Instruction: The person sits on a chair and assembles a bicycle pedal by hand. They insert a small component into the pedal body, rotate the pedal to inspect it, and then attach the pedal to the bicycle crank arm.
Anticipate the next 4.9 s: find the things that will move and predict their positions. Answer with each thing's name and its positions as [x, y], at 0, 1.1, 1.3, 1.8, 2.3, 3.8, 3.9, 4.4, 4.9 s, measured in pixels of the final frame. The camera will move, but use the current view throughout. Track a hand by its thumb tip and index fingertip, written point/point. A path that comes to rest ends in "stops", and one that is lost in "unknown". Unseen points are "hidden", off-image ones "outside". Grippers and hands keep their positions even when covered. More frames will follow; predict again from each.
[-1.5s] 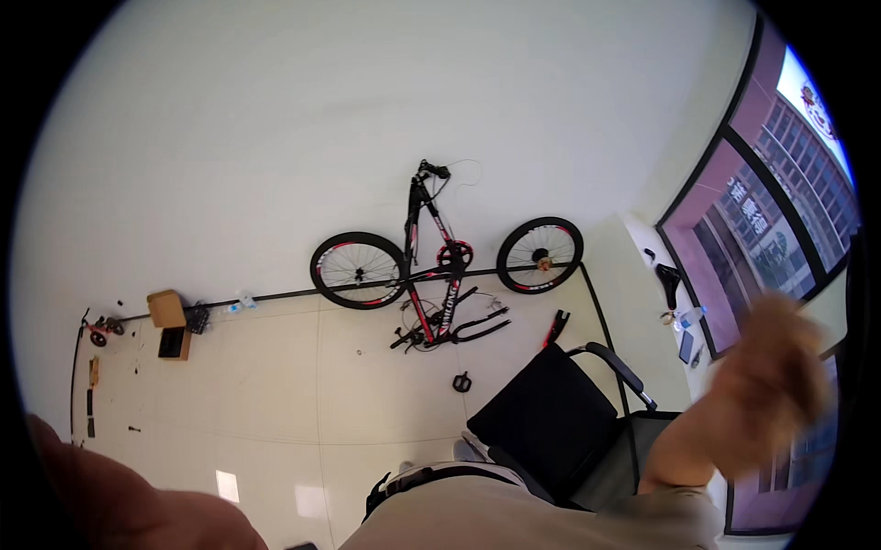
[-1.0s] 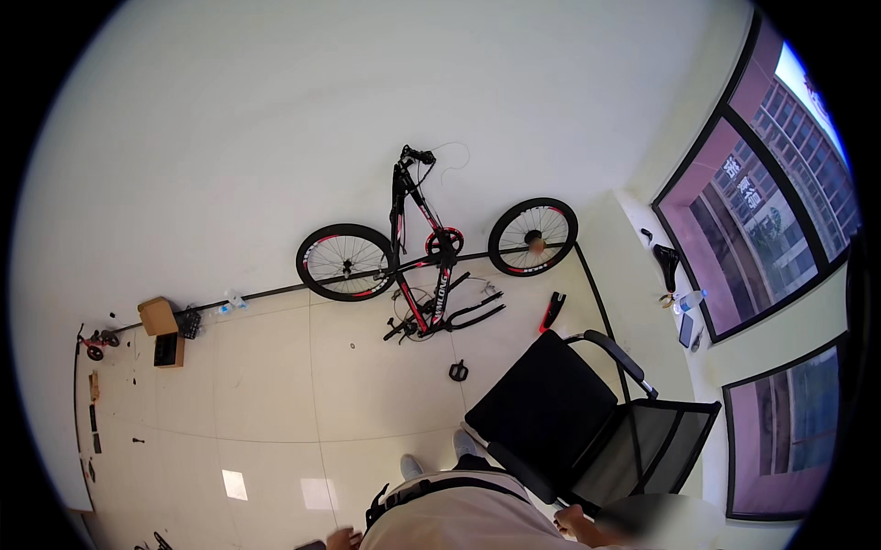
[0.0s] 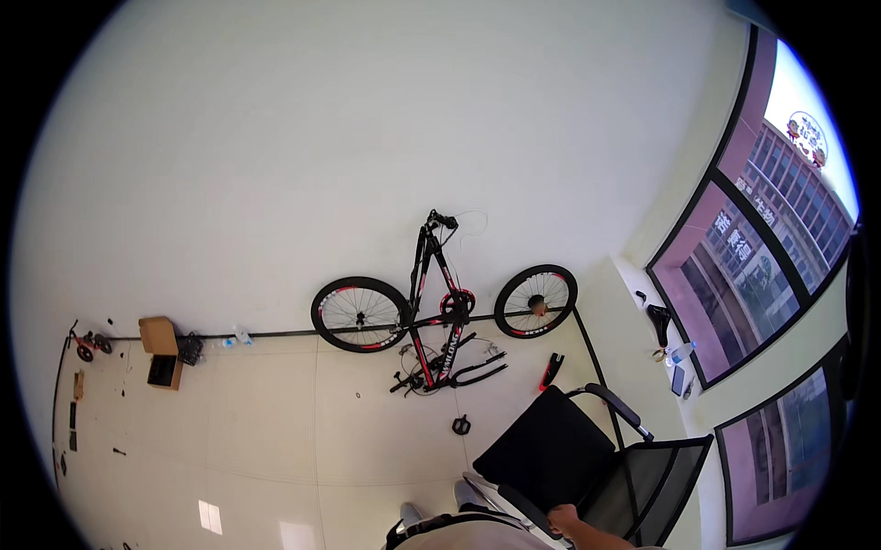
left hand: outside outside outside outside [321, 543]/[320, 541] [371, 480]/[370, 489] [386, 468]/[382, 480] [375, 386]/[372, 390] [288, 389]/[288, 390]
right hand: [550, 516]/[546, 518] [538, 502]/[533, 503] [528, 488]/[523, 488] [526, 497]/[522, 495] [520, 525]/[517, 523] [546, 494]/[541, 492] [547, 493]/[543, 491] [510, 509]/[507, 507] [448, 527]/[445, 525]

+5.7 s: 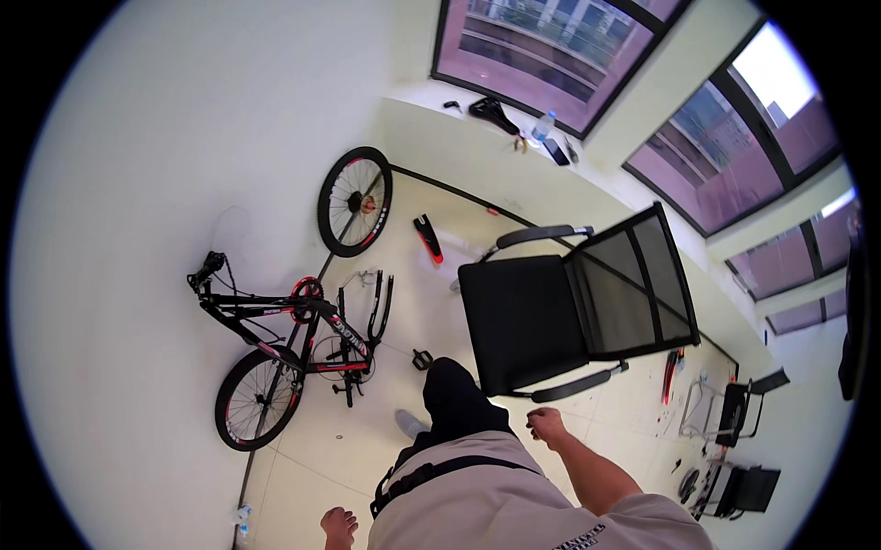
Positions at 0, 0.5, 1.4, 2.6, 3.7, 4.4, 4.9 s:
black bicycle pedal: [421, 360] [421, 360] [421, 360] [421, 360] [421, 360] [429, 359] [399, 353]
left hand: [341, 508]/[342, 505] [372, 474]/[373, 474] [388, 371]/[389, 369] [414, 418]/[404, 412] [405, 401]/[399, 379] [404, 403]/[400, 381] [400, 401]/[391, 387]
right hand: [530, 418]/[526, 416] [522, 316]/[517, 318] [486, 241]/[487, 234] [432, 261]/[423, 264] [436, 344]/[435, 342] [434, 350]/[434, 346] [396, 347]/[394, 343]

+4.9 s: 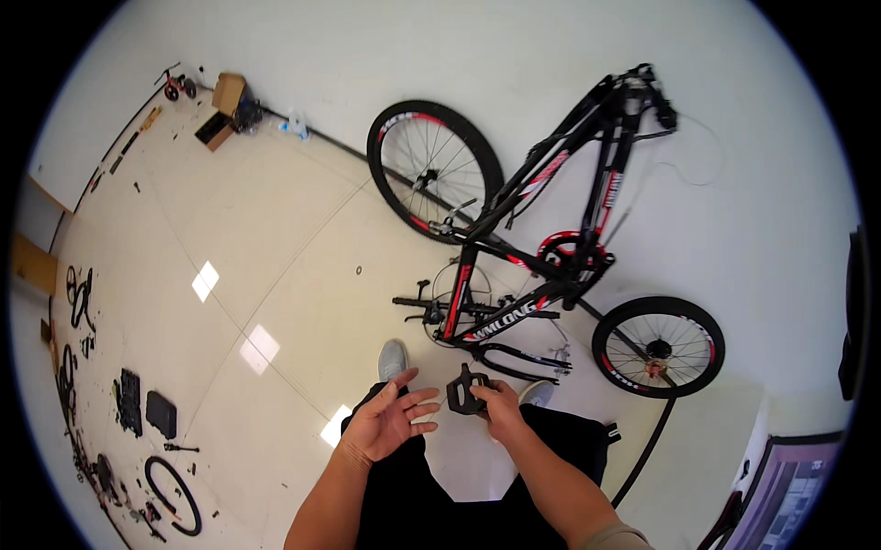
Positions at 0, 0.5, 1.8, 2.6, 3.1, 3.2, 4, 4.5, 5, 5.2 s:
black bicycle pedal: [467, 393] [536, 498] [575, 531] [579, 528] [582, 528] [580, 527] [578, 529] [575, 527] stops
left hand: [391, 383]/[418, 372] [499, 470]/[511, 444] [539, 528]/[529, 528] [533, 524]/[541, 517] [536, 524]/[525, 525] [529, 520]/[518, 527] [527, 517]/[513, 533] [532, 527]/[516, 530] [532, 527]/[523, 525] [525, 520]/[508, 534]
right hand: [474, 388]/[479, 385] [551, 486]/[547, 475] [588, 513]/[572, 493] [590, 516]/[591, 485] [595, 515]/[596, 486] [596, 517]/[597, 486] [593, 519]/[594, 488] [586, 516]/[588, 486] stops

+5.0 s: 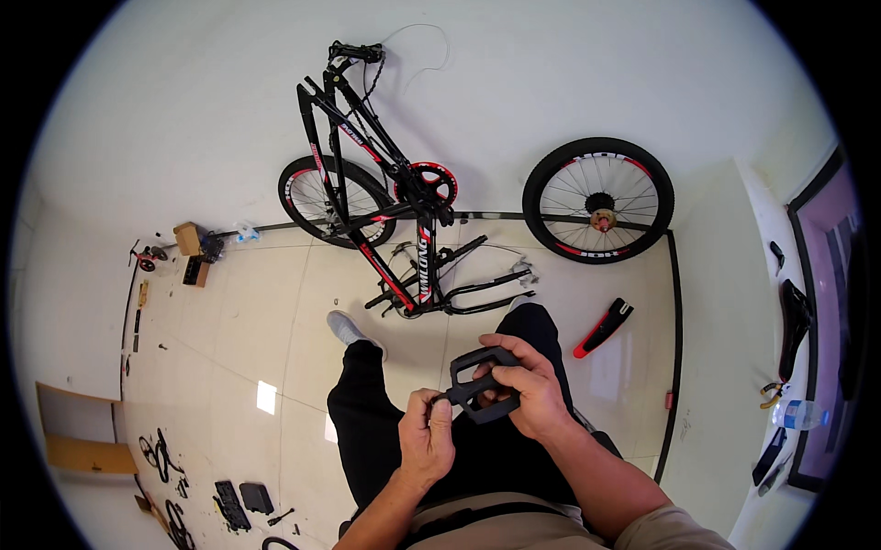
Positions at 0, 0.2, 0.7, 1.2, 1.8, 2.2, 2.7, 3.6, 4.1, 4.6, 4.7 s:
black bicycle pedal: [485, 384] [478, 385] [458, 379] [460, 375] [456, 378] [456, 375] [462, 386] [491, 380] stops
left hand: [440, 401]/[444, 406] [429, 395]/[437, 419] [412, 388]/[417, 395] [415, 388]/[422, 392] [401, 377]/[433, 401] [404, 382]/[425, 391] [418, 389]/[434, 392] [449, 393]/[454, 391] [443, 386]/[459, 406] [443, 387]/[458, 413] [443, 386]/[459, 416]
right hand: [497, 370]/[484, 340] [492, 372]/[479, 341] [473, 369]/[460, 337] [473, 367]/[461, 334] [469, 369]/[459, 335] [471, 366]/[462, 332] [476, 374]/[475, 343] [504, 367]/[493, 336] stops

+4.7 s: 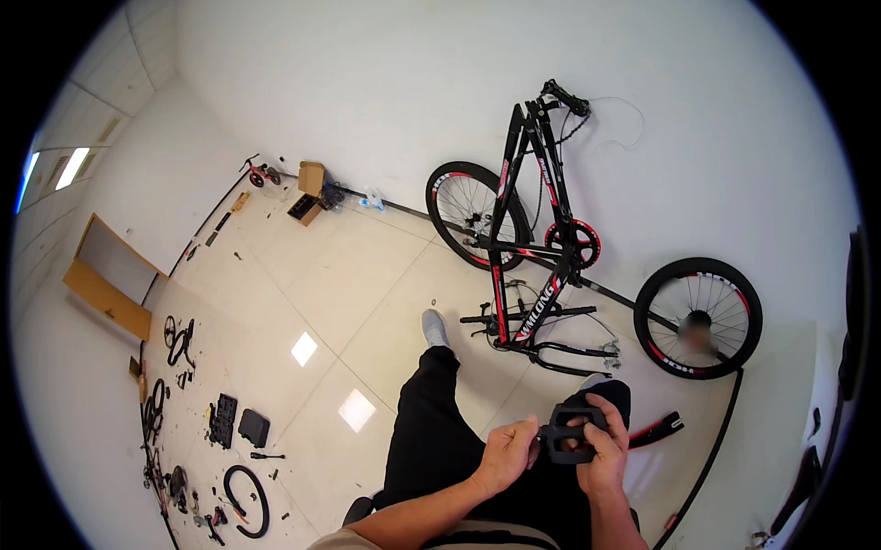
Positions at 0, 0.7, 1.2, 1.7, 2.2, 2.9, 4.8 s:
left hand: [533, 417]/[531, 448] [529, 421]/[526, 448] [544, 435]/[544, 421] [543, 438]/[540, 427] [535, 430]/[529, 441] [541, 439]/[537, 430] [534, 435]/[534, 427]

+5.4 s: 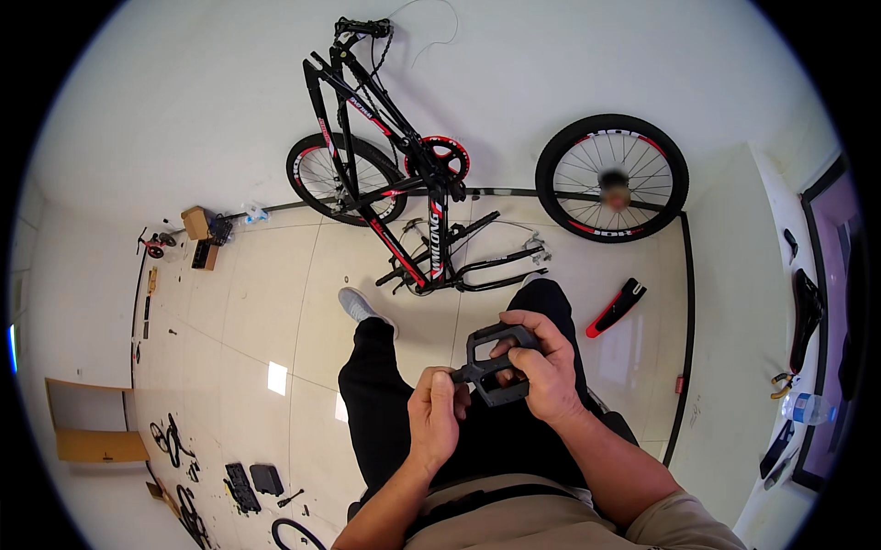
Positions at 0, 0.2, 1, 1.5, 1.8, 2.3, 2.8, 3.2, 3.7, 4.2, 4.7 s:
black bicycle pedal: [501, 364] [497, 365] [496, 370] [509, 363] [508, 366] [512, 360] [513, 359] [509, 363] [493, 375] [471, 391] [481, 381]
left hand: [440, 370]/[458, 390] [443, 374]/[456, 383] [447, 378]/[456, 394] [462, 378]/[466, 374] [457, 372]/[470, 390] [462, 370]/[472, 383] [454, 363]/[473, 383] [456, 365]/[470, 391] [446, 383]/[451, 388] [418, 377]/[439, 405] [430, 384]/[445, 401]

